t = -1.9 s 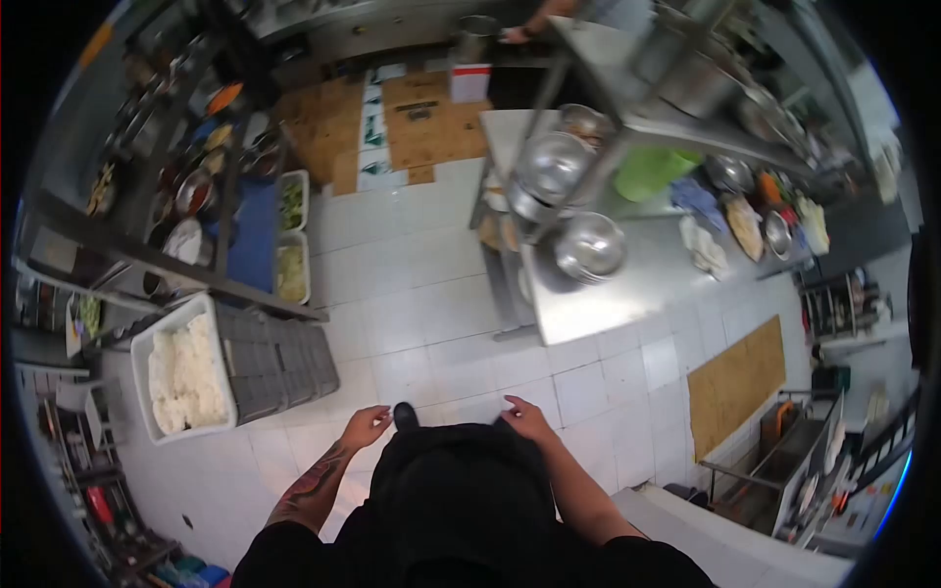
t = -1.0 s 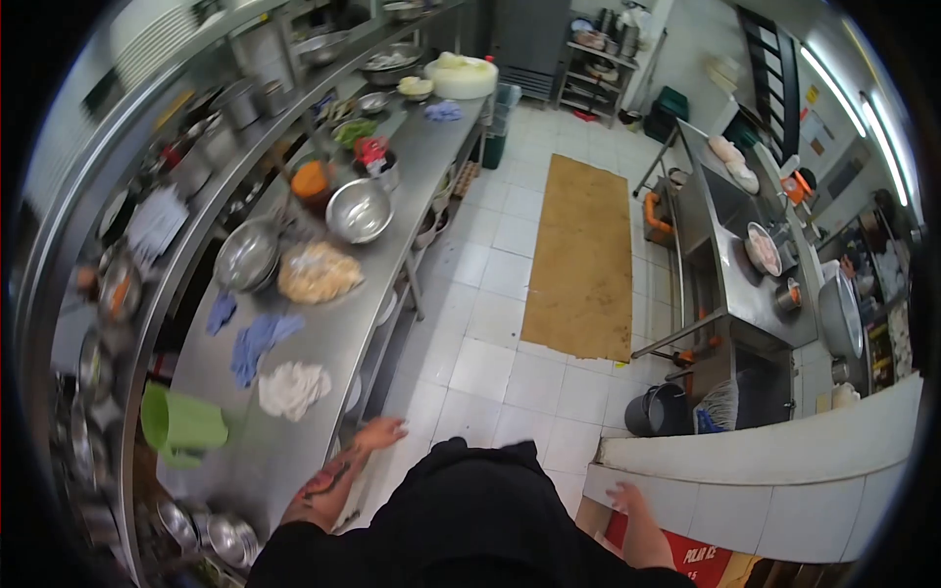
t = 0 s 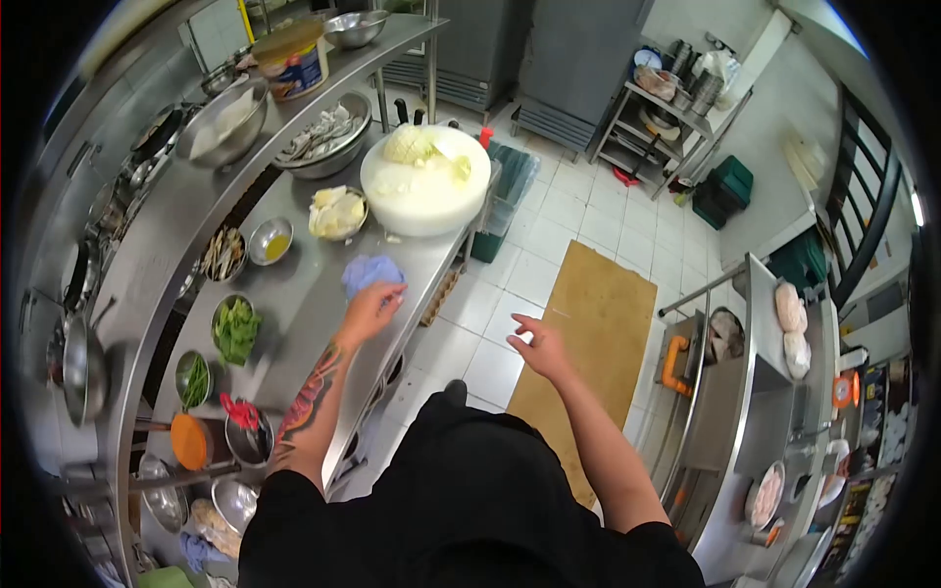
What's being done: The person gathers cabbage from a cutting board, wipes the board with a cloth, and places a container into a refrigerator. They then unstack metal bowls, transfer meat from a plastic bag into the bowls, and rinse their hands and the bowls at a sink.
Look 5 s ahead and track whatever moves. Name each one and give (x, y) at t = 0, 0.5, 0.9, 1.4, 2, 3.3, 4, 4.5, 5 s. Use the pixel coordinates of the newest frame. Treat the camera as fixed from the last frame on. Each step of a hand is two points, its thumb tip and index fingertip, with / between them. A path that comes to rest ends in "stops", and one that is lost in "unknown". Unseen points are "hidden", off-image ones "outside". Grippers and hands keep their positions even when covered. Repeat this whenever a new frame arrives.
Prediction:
bunch of chopped cabbage: (412, 146) (412, 146) (421, 142) (390, 137) (402, 208) (427, 194) (433, 178) (429, 214) (444, 337)
left hand: (399, 298)/(404, 284) (417, 152)/(411, 125) (423, 151)/(420, 123) (400, 127)/(382, 125) (381, 226)/(378, 209) (399, 209)/(400, 184) (404, 194)/(407, 171) (401, 239)/(395, 212) (434, 391)/(399, 346)
right hand: (511, 336)/(516, 313) (464, 169)/(462, 147) (440, 155)/(436, 142) (445, 125)/(437, 118) (425, 203)/(390, 178) (439, 156)/(437, 152) (431, 118)/(428, 117) (443, 106)/(437, 102) (375, 221)/(373, 234)

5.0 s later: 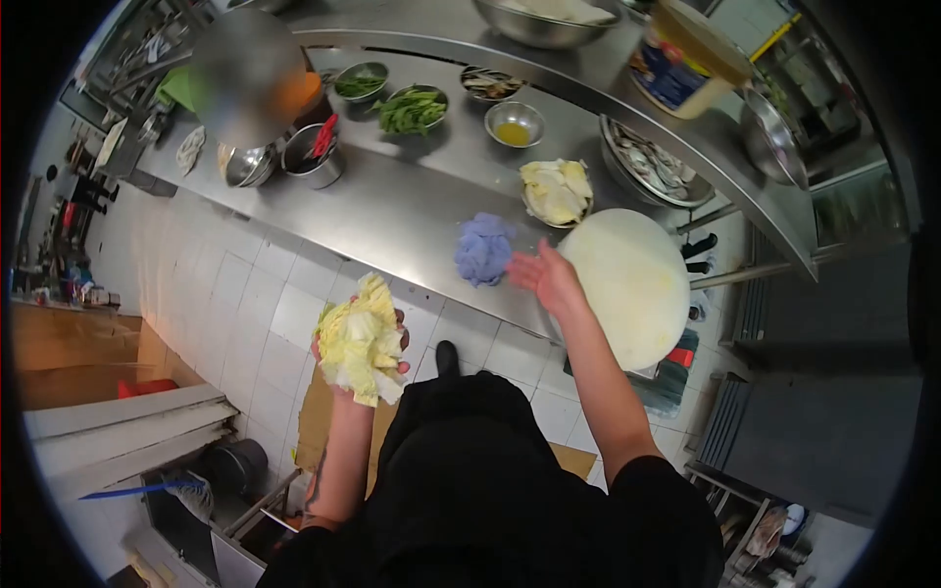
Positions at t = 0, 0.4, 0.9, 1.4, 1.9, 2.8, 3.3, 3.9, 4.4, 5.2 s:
bunch of chopped cabbage: (362, 340) (265, 364) (162, 301) (116, 300) (93, 238) (128, 140) (179, 134) stops
left hand: (312, 332)/(358, 291) (217, 356)/(238, 324) (124, 300)/(136, 270) (90, 304)/(95, 281) (74, 237)/(83, 220) (123, 129)/(127, 127) (173, 122)/(178, 120) (161, 128)/(160, 135) (144, 164)/(150, 154) (139, 200)/(146, 198)
right hand: (544, 238)/(534, 239) (556, 206)/(567, 201) (303, 208)/(307, 204) (104, 235)/(104, 237) (109, 209)/(110, 207) (115, 136)/(117, 126) (175, 121)/(177, 122) (192, 120)/(199, 125) (151, 177)/(156, 182) (135, 274)/(143, 280)

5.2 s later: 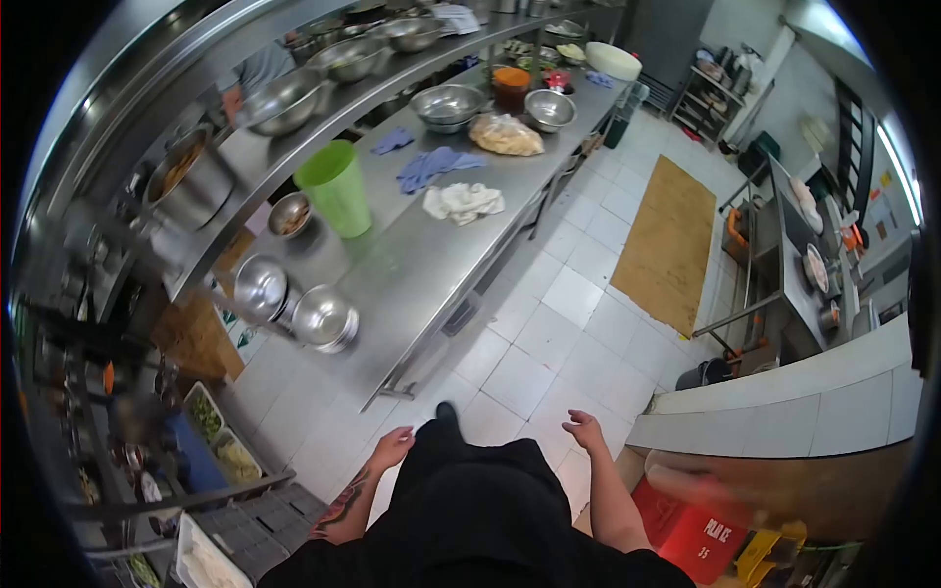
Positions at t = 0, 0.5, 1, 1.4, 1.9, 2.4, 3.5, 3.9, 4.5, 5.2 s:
crumpled blue cloth: (598, 78) (598, 78) (598, 78) (598, 78) (602, 79) (562, 75) (613, 52) (596, 54) (636, 49) (604, 51)
left hand: (414, 435)/(412, 424) (539, 241)/(545, 237) (621, 195)/(626, 194) (632, 117)/(636, 114) (604, 86)/(606, 80) (566, 74)/(559, 70) (615, 51)/(610, 48) (601, 54)/(596, 51) (635, 45)/(632, 45) (606, 44)/(602, 44)
right hand: (562, 423)/(570, 407) (618, 463)/(617, 456) (654, 359)/(651, 361) (705, 196)/(703, 198) (691, 218)/(689, 224) (709, 160)/(708, 164) (646, 100)/(647, 100) (654, 50)/(653, 53) (653, 83)/(653, 86) (663, 89)/(662, 93)

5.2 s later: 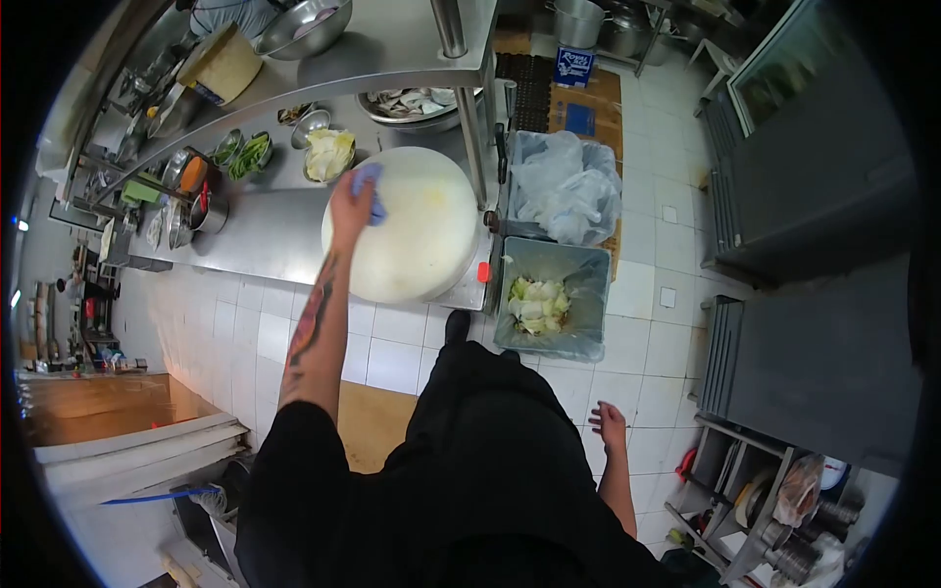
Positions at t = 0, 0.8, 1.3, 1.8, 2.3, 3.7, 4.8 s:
crumpled blue cloth: (368, 191) (444, 176) (475, 259) (265, 266) (311, 248) (311, 248) hidden
plastic tub with yellow lid: (221, 66) (221, 66) (221, 66) (221, 66) (221, 66) (583, 388) (688, 94)
left hand: (371, 179)/(367, 173) (448, 181)/(447, 169) (467, 256)/(472, 241) (246, 255)/(248, 246) (314, 342)/(316, 332) (555, 359)/(590, 354) (678, 82)/(691, 94)
right hand: (602, 400)/(597, 399) (584, 447)/(583, 448) (573, 419)/(572, 420) (566, 354)/(576, 331) (294, 326)/(290, 304) (585, 429)/(594, 379) (751, 237)/(748, 242)

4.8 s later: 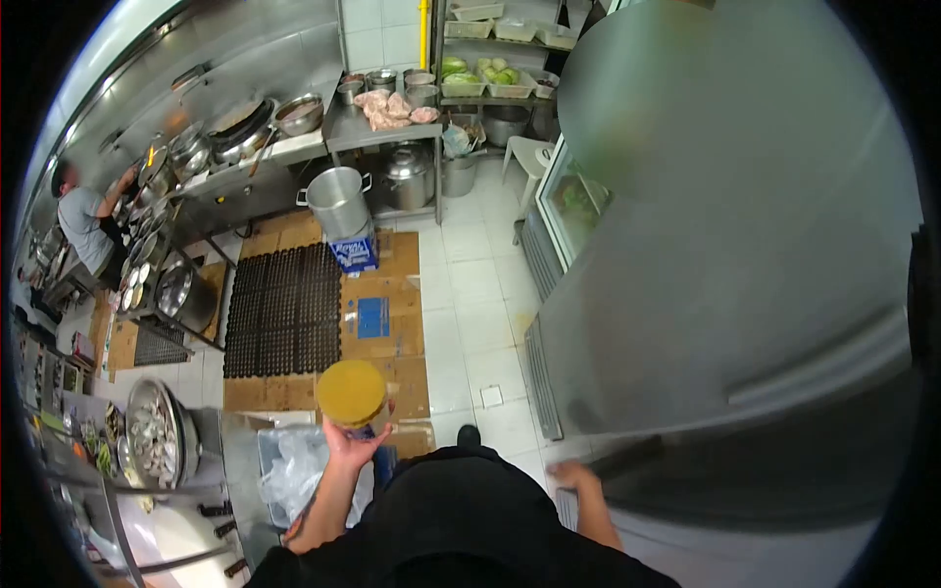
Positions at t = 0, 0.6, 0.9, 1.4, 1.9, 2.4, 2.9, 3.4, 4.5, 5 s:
plastic tub with yellow lid: (354, 398) (339, 240) (383, 173) (460, 139) (554, 113) (681, 72) (679, 71) (669, 61) stops
glass refrigerator door: (576, 198) (649, 125) (650, 127) (577, 57) (518, 33) (518, 33) (515, 28) (513, 30) (543, 42) (547, 48)
left hand: (332, 394)/(369, 384) (325, 233)/(352, 229) (370, 151)/(393, 162) (465, 108)/(489, 126) (513, 97)/(530, 114) (467, 63)/(463, 47) (466, 81)/(446, 62) (466, 96)/(444, 77) (468, 98)/(458, 82) unknown
right hand: (544, 470)/(550, 465) (698, 98)/(728, 119) (704, 115)/(725, 126) (480, 114)/(514, 94) (539, 103)/(593, 96) (646, 52)/(693, 60) (660, 75)/(676, 66) (654, 81)/(665, 72) (656, 85)/(672, 87) unknown

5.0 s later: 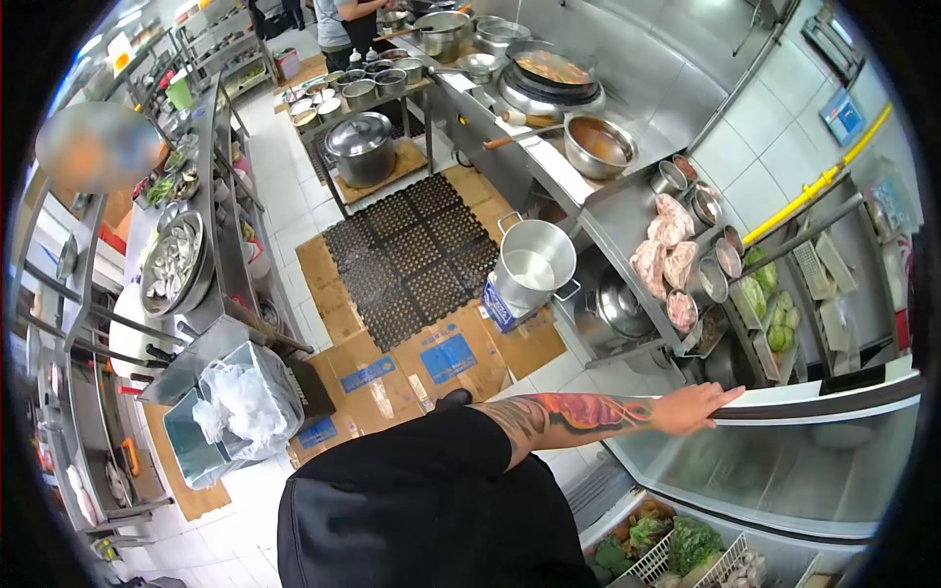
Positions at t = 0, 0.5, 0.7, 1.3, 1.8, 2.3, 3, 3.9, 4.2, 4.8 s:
glass refrigerator door: (809, 473) (798, 486) (758, 468) (703, 553) outside outside outside outside outside hidden

